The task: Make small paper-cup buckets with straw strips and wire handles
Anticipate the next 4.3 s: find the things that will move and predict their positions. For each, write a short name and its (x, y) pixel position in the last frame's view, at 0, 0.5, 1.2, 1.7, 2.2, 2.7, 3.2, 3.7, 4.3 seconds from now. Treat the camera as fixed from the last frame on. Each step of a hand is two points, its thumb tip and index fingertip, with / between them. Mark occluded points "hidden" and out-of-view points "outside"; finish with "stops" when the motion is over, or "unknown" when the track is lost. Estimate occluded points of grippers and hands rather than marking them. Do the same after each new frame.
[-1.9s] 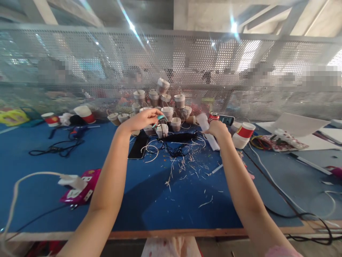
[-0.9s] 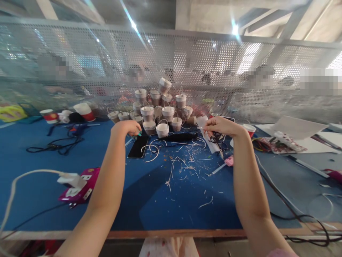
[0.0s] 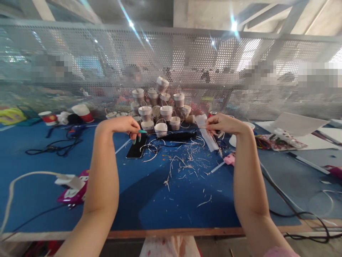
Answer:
black cable: (218, 135) (183, 156) (169, 157) (162, 159) (157, 158) (156, 158) (152, 159) stops
right hand: (202, 129)/(209, 135) (190, 138)/(197, 142) (186, 138)/(190, 141) (207, 146)/(211, 149) (186, 146)/(191, 147) (193, 142)/(200, 143) (199, 141)/(207, 147) (203, 128)/(213, 135) (193, 129)/(203, 135)

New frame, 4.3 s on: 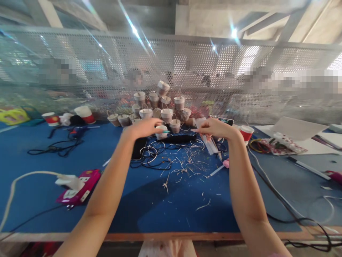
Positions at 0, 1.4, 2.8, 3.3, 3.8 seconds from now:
red and white paper cup: (246, 133) (246, 133) (259, 117) (176, 127) (163, 121)
left hand: (163, 134)/(163, 128) (162, 155)/(157, 152) (155, 142)/(152, 141) (180, 137)/(179, 113) (169, 129)/(165, 110)
right hand: (193, 132)/(203, 138) (200, 159)/(205, 156) (251, 113)/(268, 106) (182, 123)/(185, 120) unknown

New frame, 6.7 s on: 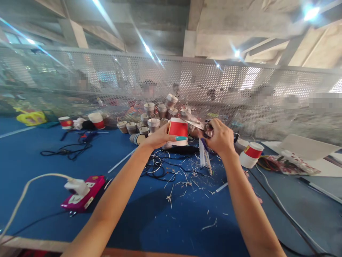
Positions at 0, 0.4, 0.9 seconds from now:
red and white paper cup: (178, 131) (178, 124) (186, 134)
left hand: (180, 139)/(183, 126) (175, 120)/(175, 113) (185, 144)/(188, 125)
right hand: (201, 130)/(208, 130) (197, 130)/(204, 134) (194, 128)/(193, 132)

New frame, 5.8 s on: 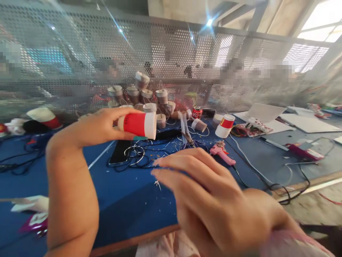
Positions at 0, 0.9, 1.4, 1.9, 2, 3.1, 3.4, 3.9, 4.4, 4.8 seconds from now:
red and white paper cup: (138, 125) (169, 143) (166, 143) (167, 146) stops
left hand: (138, 134)/(138, 111) (172, 148)/(169, 140) (168, 146)/(167, 140) (169, 149)/(168, 141) (169, 150)/(168, 142) (171, 151)/(171, 144) stops

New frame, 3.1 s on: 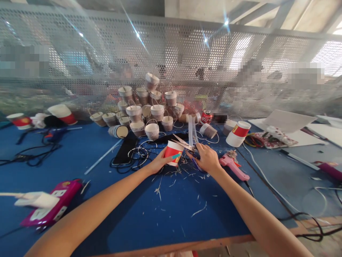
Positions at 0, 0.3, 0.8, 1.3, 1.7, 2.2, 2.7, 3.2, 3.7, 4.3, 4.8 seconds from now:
red and white paper cup: (173, 153) (173, 153) (173, 154) (173, 154) (173, 153) (172, 151) (171, 152) (171, 152) (171, 152) (155, 149) (158, 151)
blue-handled scissors: (190, 148) (190, 149) (189, 149) (190, 150) (190, 149) (191, 150) (190, 150) (190, 150) (189, 151) (173, 145) (177, 147)
left hand: (175, 158)/(176, 149) (175, 157)/(176, 148) (176, 157)/(176, 150) (175, 157)/(176, 150) (175, 156)/(176, 149) (175, 154)/(174, 149) (177, 157)/(173, 147) (178, 157)/(173, 147) (177, 157)/(172, 148) (160, 153)/(156, 143) (165, 155)/(160, 146)
right hand: (188, 153)/(194, 149) (189, 154)/(195, 147) (188, 154)/(194, 148) (188, 154)/(194, 150) (188, 155)/(195, 150) (189, 154)/(195, 151) (188, 155)/(195, 150) (189, 155)/(196, 150) (188, 155)/(195, 151) (173, 149)/(179, 145) (177, 151)/(183, 148)

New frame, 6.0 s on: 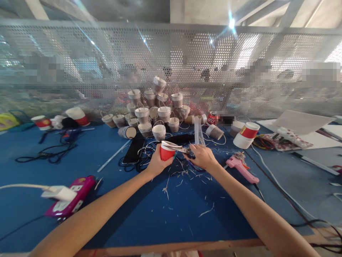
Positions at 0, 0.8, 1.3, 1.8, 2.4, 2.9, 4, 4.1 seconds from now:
left hand: (174, 157)/(168, 146) (174, 158)/(169, 147) (173, 157)/(167, 146) (173, 156)/(166, 145) (173, 156)/(166, 146) (172, 155)/(164, 145) (172, 156)/(162, 143) (171, 156)/(162, 143)

